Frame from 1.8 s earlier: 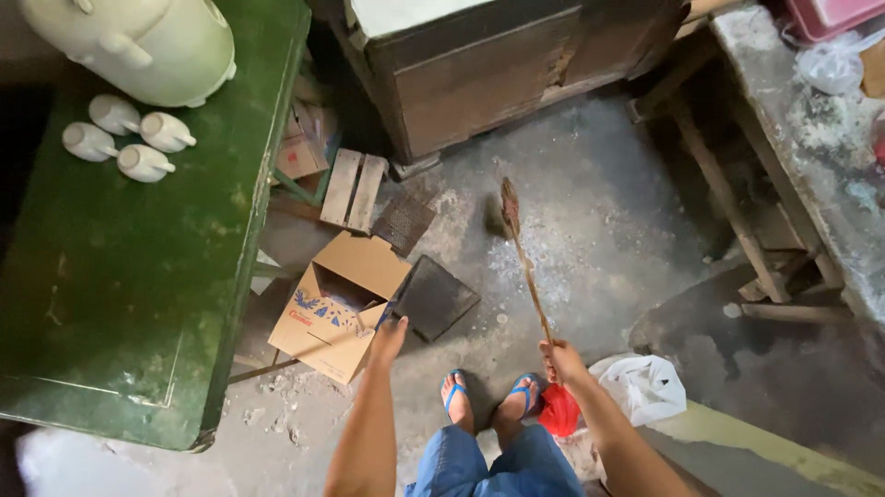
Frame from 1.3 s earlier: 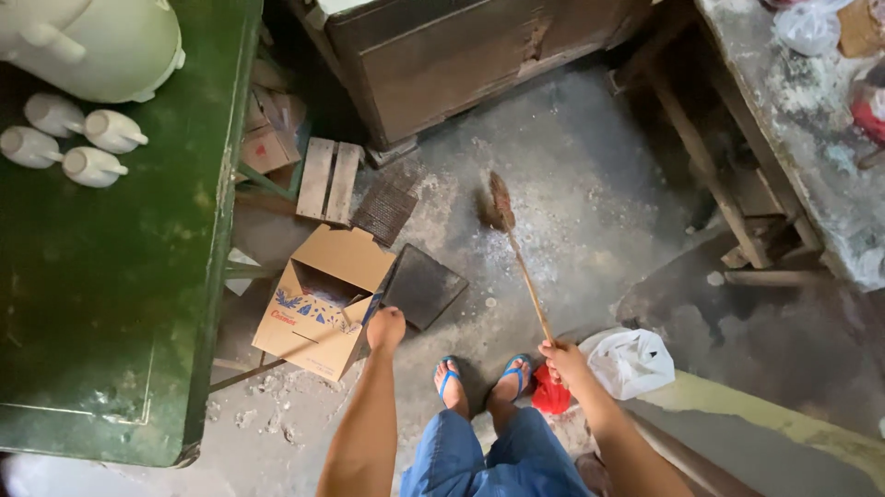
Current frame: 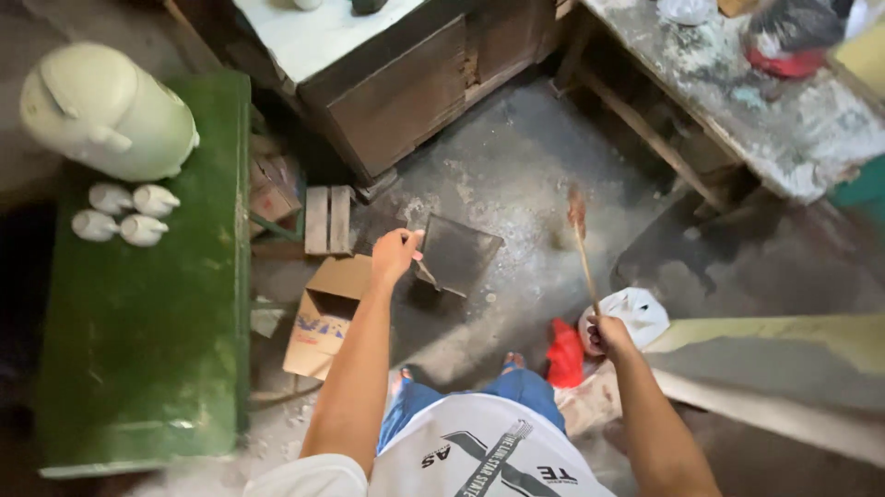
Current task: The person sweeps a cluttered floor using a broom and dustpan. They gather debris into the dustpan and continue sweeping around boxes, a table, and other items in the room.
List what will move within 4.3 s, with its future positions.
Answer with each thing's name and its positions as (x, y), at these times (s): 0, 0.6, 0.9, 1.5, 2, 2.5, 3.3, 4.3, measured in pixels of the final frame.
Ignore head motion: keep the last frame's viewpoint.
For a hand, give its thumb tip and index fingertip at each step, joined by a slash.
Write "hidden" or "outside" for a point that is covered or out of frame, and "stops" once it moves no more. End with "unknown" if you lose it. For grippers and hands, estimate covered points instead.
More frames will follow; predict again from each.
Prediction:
broom with wooden handle: (584, 255) (538, 336) (542, 367) (522, 403) (513, 420) (486, 340) (481, 322) (500, 353)
dark long-handled dustpan: (454, 255) (418, 290) (431, 305) (447, 348) (425, 353) (418, 346) (418, 336) (408, 336)
left hand: (420, 236)/(420, 243) (403, 270)/(399, 275) (411, 288)/(409, 292) (411, 324)/(412, 326) (384, 352)/(386, 354) (379, 353)/(381, 353) (374, 338)/(377, 338) (369, 340)/(373, 343)
right hand: (586, 316)/(587, 323) (526, 386)/(528, 393) (524, 419)/(526, 424) (507, 471)/(515, 463) (481, 459)/(486, 455) (470, 361)/(470, 362) (481, 358)/(484, 366) (494, 376)/(492, 384)

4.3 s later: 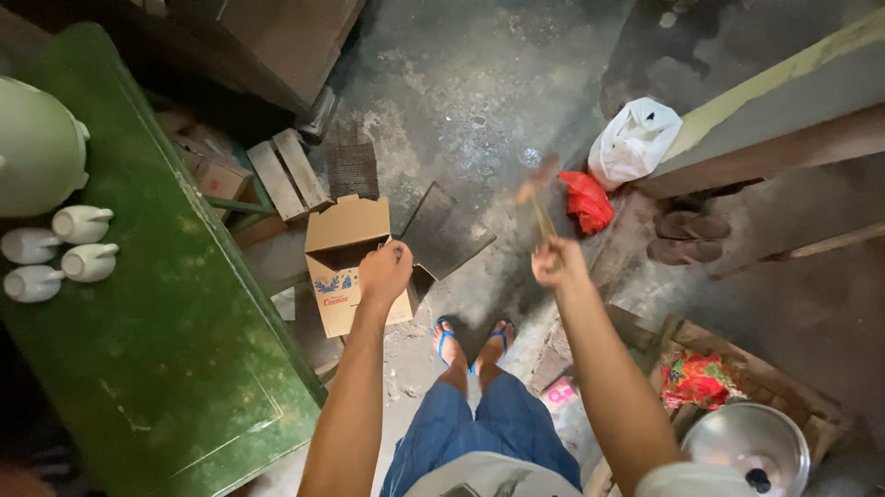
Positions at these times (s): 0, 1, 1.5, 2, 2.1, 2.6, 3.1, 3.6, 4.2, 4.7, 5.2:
broom with wooden handle: (539, 211) (571, 253) (502, 255) (472, 257) (474, 250) (501, 173) (490, 173) (485, 163) (442, 146) (450, 117) (467, 118)
dark long-handled dustpan: (442, 233) (439, 226) (414, 163) (378, 154) (378, 153) (405, 160) (421, 142) (424, 162) (445, 168) (437, 141) (421, 139)
left hand: (405, 254)/(410, 257) (403, 228)/(407, 234) (373, 214)/(378, 215) (350, 196)/(358, 197) (348, 192)/(355, 193) (358, 192)/(365, 196) (352, 197)/(359, 196) (356, 202)/(363, 206) (391, 197)/(394, 205) (406, 182)/(409, 185) (406, 171)/(407, 178)
right hand: (543, 237)/(545, 244) (624, 302)/(614, 289) (548, 255)/(548, 250) (534, 258)/(523, 246) (528, 245)/(517, 233) (551, 168)/(542, 163) (536, 173)/(529, 166) (541, 168)/(533, 159) (489, 163)/(487, 153) (510, 154)/(503, 143) (510, 157)/(508, 159)

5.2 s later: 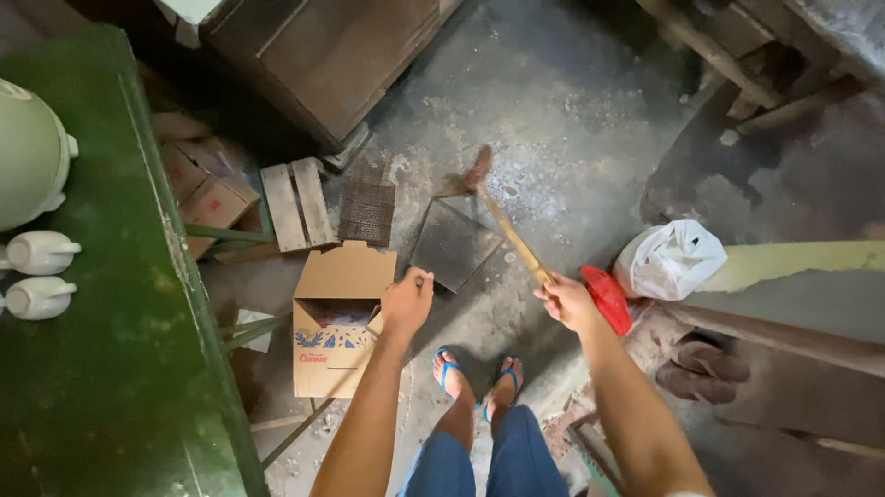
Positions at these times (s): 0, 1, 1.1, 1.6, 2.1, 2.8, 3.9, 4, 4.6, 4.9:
broom with wooden handle: (505, 224) (533, 206) (535, 224) (575, 199) (535, 280) (540, 282) (549, 278) (579, 246) (507, 310) (611, 261)
dark long-handled dustpan: (451, 246) (453, 252) (454, 252) (456, 254) (454, 256) (455, 268) (449, 271) (450, 268) (444, 263) (448, 259)
left hand: (427, 278)/(425, 284) (438, 283)/(432, 281) (439, 282)/(433, 280) (437, 276)/(430, 274) (440, 275)/(437, 276) (432, 282)/(434, 284) (430, 276)/(426, 281) (426, 271)/(424, 277) (426, 263)/(427, 267) (415, 252)/(412, 260)
right hand: (541, 279)/(538, 279) (559, 286)/(559, 269) (568, 308)/(566, 285) (584, 278)/(590, 268) (601, 375)/(587, 345) (563, 377)/(560, 358) (616, 383)/(606, 349) (622, 351)/(621, 322) (570, 409)/(558, 379) (627, 368)/(632, 351)

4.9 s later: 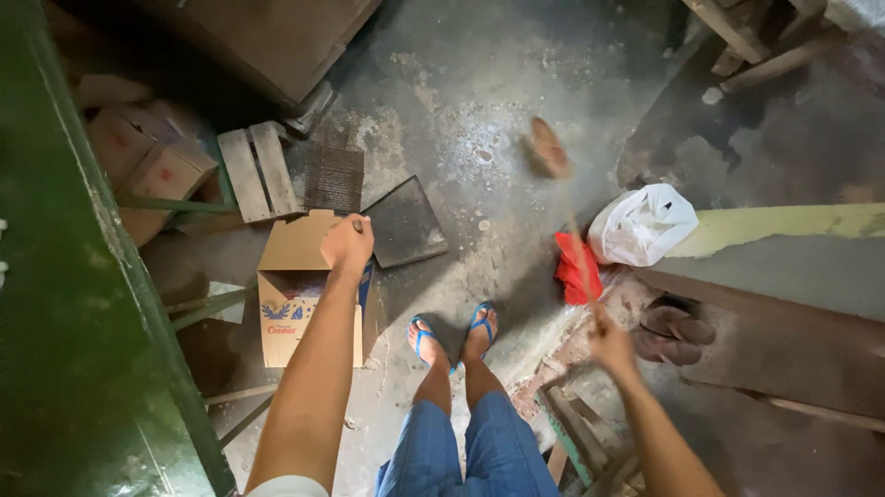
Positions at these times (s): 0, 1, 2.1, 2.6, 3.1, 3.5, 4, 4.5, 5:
broom with wooden handle: (573, 225) (595, 192) (652, 161) (552, 189) (582, 141) (545, 145) (611, 114) (568, 127) (585, 89)
dark long-handled dustpan: (402, 225) (431, 185) (471, 161) (471, 140) (445, 118) (434, 113) (430, 109) (439, 99) (440, 92)
left hand: (366, 218)/(364, 226) (388, 179)/(386, 189) (439, 141)/(428, 157) (437, 119)/(426, 142) (414, 107)/(406, 126) (402, 95)/(395, 117) (396, 93)/(389, 113) (403, 85)/(395, 103) (401, 81)/(396, 101)
right hand: (583, 333)/(589, 315) (601, 292)/(604, 285) (635, 235)/(647, 220) (596, 282)/(586, 262) (579, 219)/(576, 213) (583, 258)/(576, 238) (597, 175)/(596, 174) (607, 229)/(604, 226) (587, 168)/(587, 167)

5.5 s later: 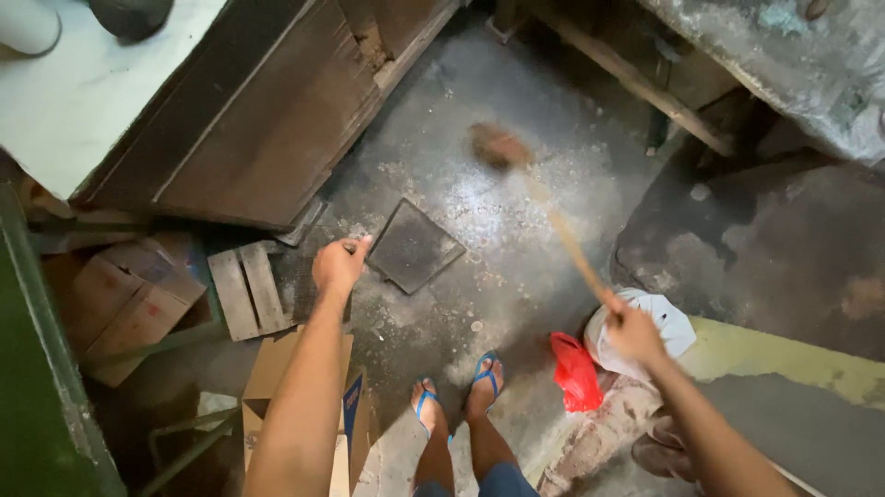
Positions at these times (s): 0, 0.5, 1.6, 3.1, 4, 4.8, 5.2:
broom with wooden handle: (553, 217) (524, 214) (457, 271) (513, 166) (542, 216) (608, 230) (475, 275)
dark long-handled dustpan: (411, 246) (397, 243) (382, 242) (378, 233) (385, 237) (388, 234) (390, 232)
left hand: (370, 242)/(366, 253) (360, 240)/(357, 251) (335, 240)/(335, 253) (326, 234)/(329, 248) (332, 235)/(334, 247) (339, 225)/(336, 234) (341, 223)/(338, 232)
right hand: (604, 316)/(598, 298) (551, 298)/(554, 294) (552, 334)/(531, 310) (534, 237)/(534, 236) (554, 301)/(560, 292) (594, 307)/(601, 300) (525, 376)/(526, 353)

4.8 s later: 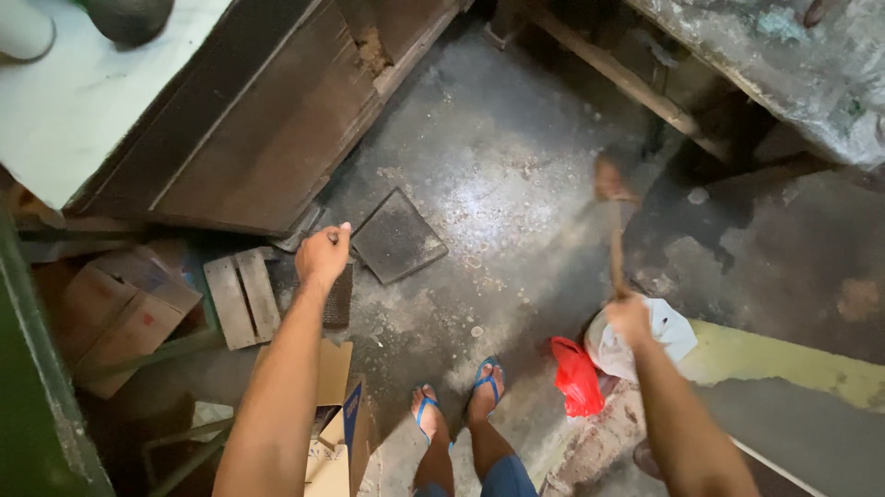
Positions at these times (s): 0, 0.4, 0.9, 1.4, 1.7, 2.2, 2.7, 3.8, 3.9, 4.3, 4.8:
broom with wooden handle: (614, 232) (481, 278) (613, 247) (497, 276) (630, 237) (457, 322) (623, 271) (545, 313) (497, 332) (533, 299) (590, 283)
dark long-handled dustpan: (396, 237) (398, 235) (384, 245) (384, 244) (384, 245) (381, 250) (386, 258) (389, 283) (391, 285) (397, 290) (446, 277)
left hand: (347, 228)/(343, 237) (348, 226)/(345, 236) (336, 228)/(336, 234) (332, 223)/(326, 242) (327, 228)/(326, 243) (333, 233)/(332, 243) (332, 247)/(331, 250) (340, 292)/(338, 298) (341, 289)/(341, 302) (343, 284)/(342, 296) (375, 282)/(378, 298)
right hand: (601, 309)/(607, 302) (534, 379)/(534, 356) (599, 334)/(607, 328) (532, 380)/(529, 364) (616, 313)/(623, 298) (503, 421)/(504, 388) (613, 347)/(624, 331) (553, 401)/(544, 379) (525, 430)/(520, 420) (572, 426)/(572, 394) (607, 402)/(627, 371)

